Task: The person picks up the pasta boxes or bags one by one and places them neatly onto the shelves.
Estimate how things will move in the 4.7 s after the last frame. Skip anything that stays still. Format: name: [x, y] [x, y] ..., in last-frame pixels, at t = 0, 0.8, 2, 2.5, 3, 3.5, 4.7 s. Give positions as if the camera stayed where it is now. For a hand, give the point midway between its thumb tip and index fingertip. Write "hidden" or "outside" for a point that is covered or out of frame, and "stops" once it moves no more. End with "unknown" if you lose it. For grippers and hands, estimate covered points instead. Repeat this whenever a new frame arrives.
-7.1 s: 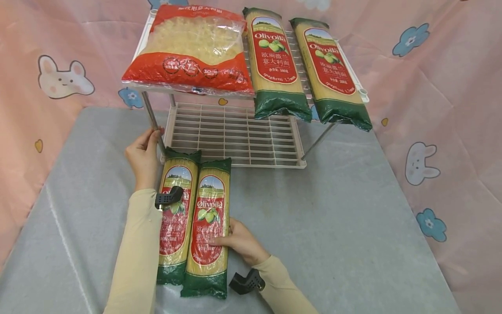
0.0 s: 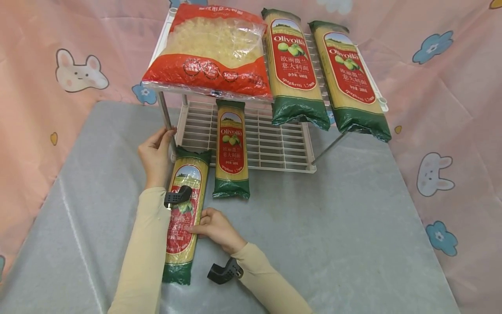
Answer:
green and red spaghetti pack: [184, 215] [184, 215] [200, 214] [230, 200] [254, 188] [267, 176] [270, 148]
right hand: [199, 224] [195, 222] [212, 217] [242, 205] [268, 192] [281, 179] [281, 148]

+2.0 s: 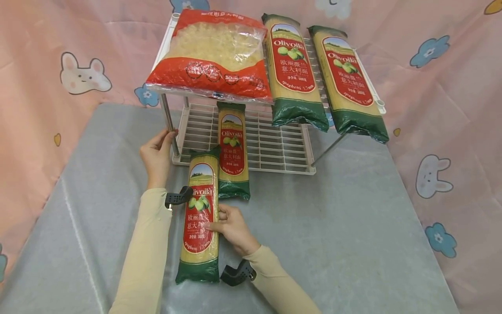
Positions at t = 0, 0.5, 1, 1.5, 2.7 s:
green and red spaghetti pack: [201, 215] [231, 201] [254, 189] [268, 177] [270, 149]
right hand: [213, 218] [243, 206] [268, 193] [281, 180] [281, 150]

